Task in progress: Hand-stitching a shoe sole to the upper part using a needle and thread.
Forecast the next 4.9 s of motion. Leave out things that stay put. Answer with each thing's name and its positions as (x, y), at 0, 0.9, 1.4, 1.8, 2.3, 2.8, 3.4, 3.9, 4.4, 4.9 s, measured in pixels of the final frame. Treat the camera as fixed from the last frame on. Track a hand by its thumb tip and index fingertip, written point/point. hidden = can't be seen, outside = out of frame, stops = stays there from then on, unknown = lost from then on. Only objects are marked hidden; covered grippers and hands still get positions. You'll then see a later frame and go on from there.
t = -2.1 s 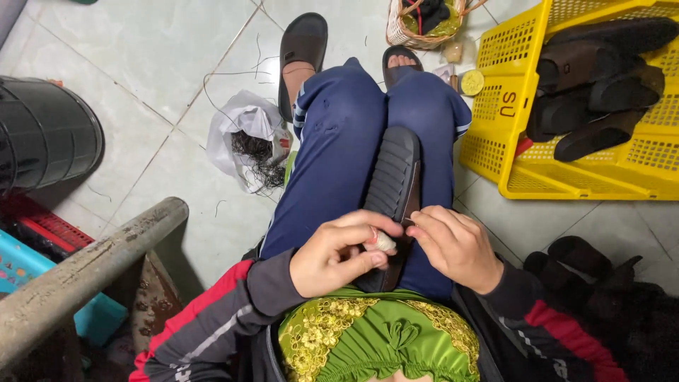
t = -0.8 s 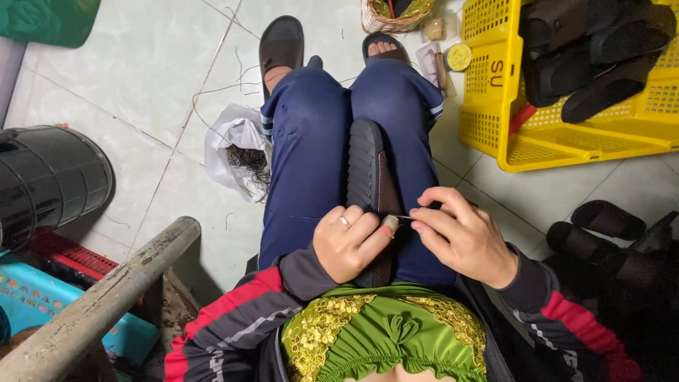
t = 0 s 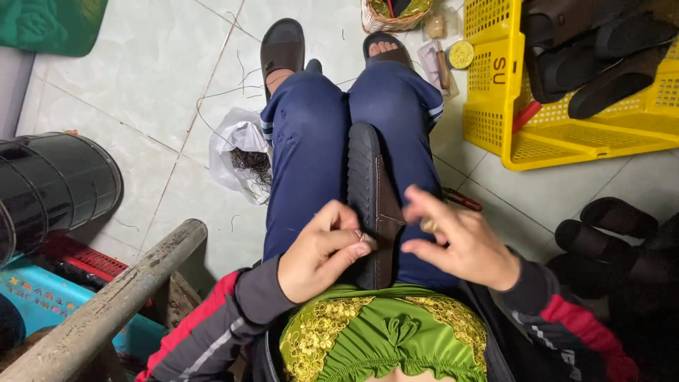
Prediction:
wooden-handled stitching awl: (429, 225) (425, 210) (412, 213) (402, 214) (430, 215) (410, 215) (420, 213) (415, 236) (436, 241) (434, 227)
thin dark stitching thread: (384, 219) (296, 178) (299, 186) (371, 212) (336, 216) (300, 220) (397, 215) (384, 221) (386, 223) (380, 189)
left hand: (367, 247)/(363, 249) (365, 220)/(354, 168) (380, 231)/(361, 176) (357, 222)/(365, 222) (384, 220)/(371, 210) (385, 234)/(376, 242) (384, 243)/(376, 225) (379, 240)/(374, 237) (356, 228)/(366, 238) (341, 111)/(363, 138)
right hand: (411, 244)/(409, 198) (419, 211)/(387, 199) (395, 216)/(384, 199) (395, 221)/(394, 198) (436, 219)/(400, 202) (420, 226)/(407, 216) (424, 223)/(416, 206) (433, 232)/(425, 225) (412, 240)/(401, 225) (415, 225)/(409, 205)

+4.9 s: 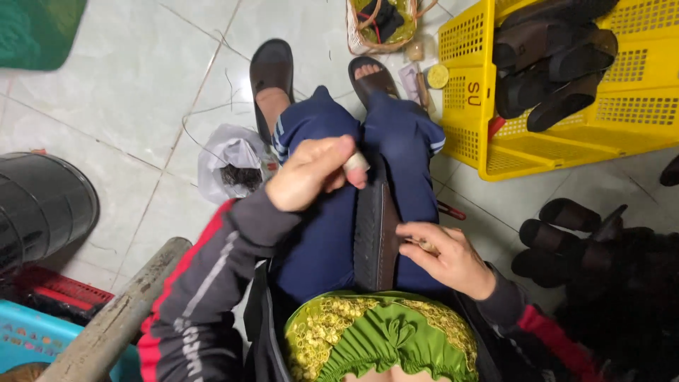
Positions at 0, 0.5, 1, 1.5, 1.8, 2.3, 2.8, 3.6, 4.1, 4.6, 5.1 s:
brown slide sandal with black sole: (376, 221) (371, 220) (367, 223) (360, 221) (362, 219) (354, 216) (361, 218) (368, 218) (365, 214) (366, 220) (366, 222)
wooden-handled stitching awl: (424, 245) (420, 223) (410, 225) (401, 226) (396, 226) (408, 227) (403, 236) (396, 240) (406, 231) (414, 234) (416, 216)
thin dark stitching thread: (380, 210) (367, 222) (357, 225) hidden hidden hidden (386, 240) (382, 242) (374, 224) (374, 196) (321, 193)
left hand: (345, 137)/(363, 162) (375, 237)/(365, 188) (374, 241)/(360, 189) (374, 243)/(360, 192) (362, 248)/(335, 243) (352, 232)/(344, 207) (378, 243)/(376, 244) (378, 244)/(371, 246) (361, 238)/(343, 237) (340, 122)/(358, 151) (346, 210)/(338, 171)
right hand: (406, 243)/(401, 224) (409, 223)/(386, 210) (412, 226)/(381, 210) (383, 226)/(372, 210) (389, 232)/(388, 207) (399, 234)/(376, 212) (414, 242)/(395, 231) (408, 238)/(392, 237) (395, 239)/(390, 217) (391, 227)/(382, 226) (409, 219)/(381, 205)

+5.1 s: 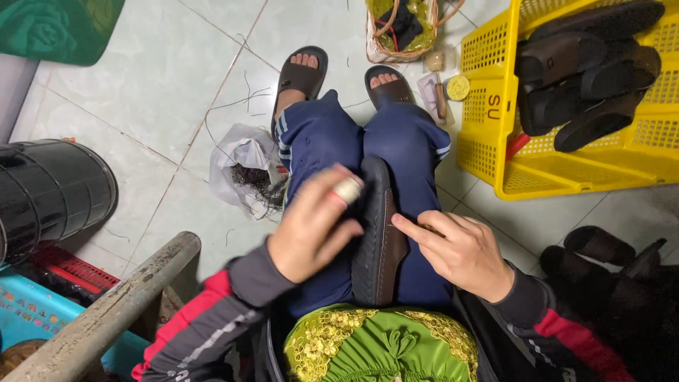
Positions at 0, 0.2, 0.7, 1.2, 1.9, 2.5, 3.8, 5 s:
brown slide sandal with black sole: (377, 231) (375, 234) (372, 231) (372, 236) (377, 230) (378, 231) (376, 233) (363, 224)
wooden-handled stitching awl: (429, 228) (420, 228) (401, 226) (422, 233) (409, 249) (406, 235) (431, 248) (384, 218)
thin dark stitching thread: (331, 201) (313, 199) hidden hidden (392, 243) (388, 238) (383, 208) hidden
left hand: (355, 220)/(347, 182) (380, 248)/(368, 203) (380, 250)/(353, 241) (372, 236)/(364, 218) (387, 255)/(379, 257) (385, 253)/(377, 255) (357, 120)/(377, 153) (376, 233)/(361, 192)
right hand: (422, 231)/(392, 215) (422, 236)/(393, 218) (400, 236)/(396, 216) (413, 237)/(390, 220) (426, 251)/(415, 249) (420, 237)/(410, 229) (406, 239)/(398, 237) (387, 222)/(381, 209)

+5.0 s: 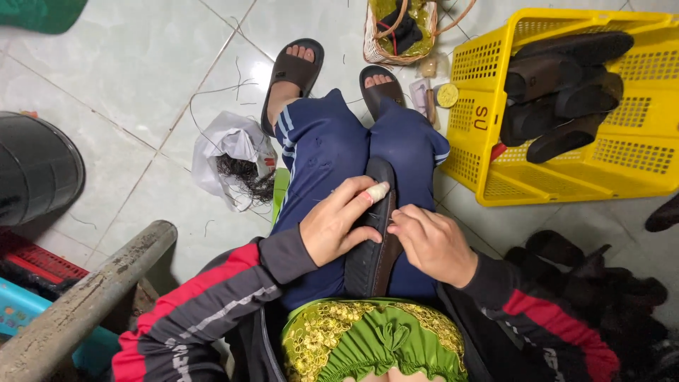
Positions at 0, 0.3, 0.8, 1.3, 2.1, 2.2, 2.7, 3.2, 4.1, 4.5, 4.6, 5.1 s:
brown slide sandal with black sole: (373, 227) (375, 216) (372, 217) (382, 216) (385, 219) (379, 223) (382, 221) (378, 217) (371, 223) (365, 217) (366, 217) (369, 210)
wooden-handled stitching awl: (392, 221) (405, 218) (417, 217) (416, 228) (436, 244) (437, 246) (415, 218) (422, 207) (407, 214) (400, 217) (395, 212) (453, 216)
thin dark stitching thread: hidden hidden hidden hidden (393, 230) (400, 231) (362, 193) hidden hidden (380, 215) stops
left hand: (390, 237)/(376, 196) (381, 245)/(360, 244) (372, 217)/(365, 206) (396, 233)/(388, 236) (384, 235)/(373, 239) (387, 225)/(395, 234) (350, 140)/(345, 180) (384, 219)/(372, 189) (385, 224)/(366, 201) (366, 224)/(366, 224) (372, 219)/(364, 207) (395, 220)/(393, 214)
right hand: (394, 225)/(389, 213) (399, 225)/(398, 203) (406, 220)/(390, 207) (425, 235)/(408, 221) (413, 244)/(407, 234) (414, 245)/(409, 238) (419, 223)/(403, 207) (423, 213)/(395, 199) (395, 216)/(389, 205) (396, 224)/(395, 202) (395, 224)/(392, 200) (444, 227)/(414, 209)

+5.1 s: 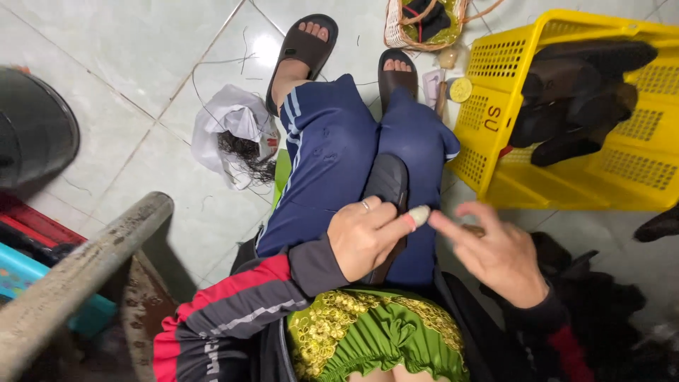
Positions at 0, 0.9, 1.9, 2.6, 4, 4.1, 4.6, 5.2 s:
brown slide sandal with black sole: (384, 216) (398, 219) (401, 220) (395, 218) (382, 219) (384, 220) (397, 218) (401, 216)
wooden-handled stitching awl: (469, 227) (441, 235) (445, 211) (441, 210) hidden hidden (446, 226) (487, 211)
thin dark stitching thread: (391, 218) (385, 211) (357, 183) hidden hidden hidden (423, 233) (421, 209)
left hand: (411, 230)/(409, 223) (397, 236)/(371, 200) (310, 138)/(314, 123) (398, 220)/(395, 181) (388, 217)/(380, 205) (388, 220)/(379, 198) (420, 226)/(413, 231) (409, 231)/(389, 230)
right hand: (458, 237)/(429, 216) (424, 242)/(426, 213) (443, 217)/(415, 201) (439, 214)/(408, 201) (411, 221)/(412, 202) (413, 218)/(408, 202) (446, 237)/(428, 223) (494, 216)/(479, 197)

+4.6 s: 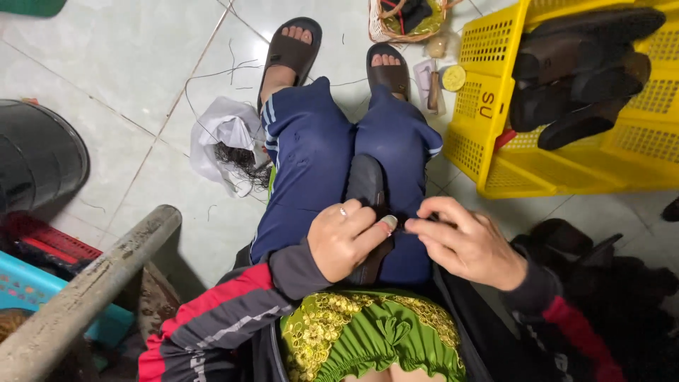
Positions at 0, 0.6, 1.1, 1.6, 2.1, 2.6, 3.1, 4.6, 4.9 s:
wooden-handled stitching awl: (424, 221) (462, 203) (439, 235) (410, 202) (418, 193) hidden hidden hidden (433, 212)
thin dark stitching thread: (399, 230) (395, 206) (396, 216) (330, 178) hidden hidden hidden (396, 215) (373, 201)
left hand: (390, 224)/(387, 230) (383, 229)/(365, 230) (379, 200)/(390, 221) (287, 135)/(283, 129) (379, 214)/(364, 187) (380, 215)/(363, 190) (377, 220)/(352, 196) (388, 227)/(378, 232) (385, 224)/(360, 196)
right hand: (426, 232)/(406, 219) (470, 208)/(453, 189) (412, 228)/(404, 223) (417, 207)/(392, 191) (420, 199)/(386, 186) (407, 204)/(384, 190) (405, 211)/(396, 189) (450, 214)/(435, 208) (420, 226)/(419, 180)

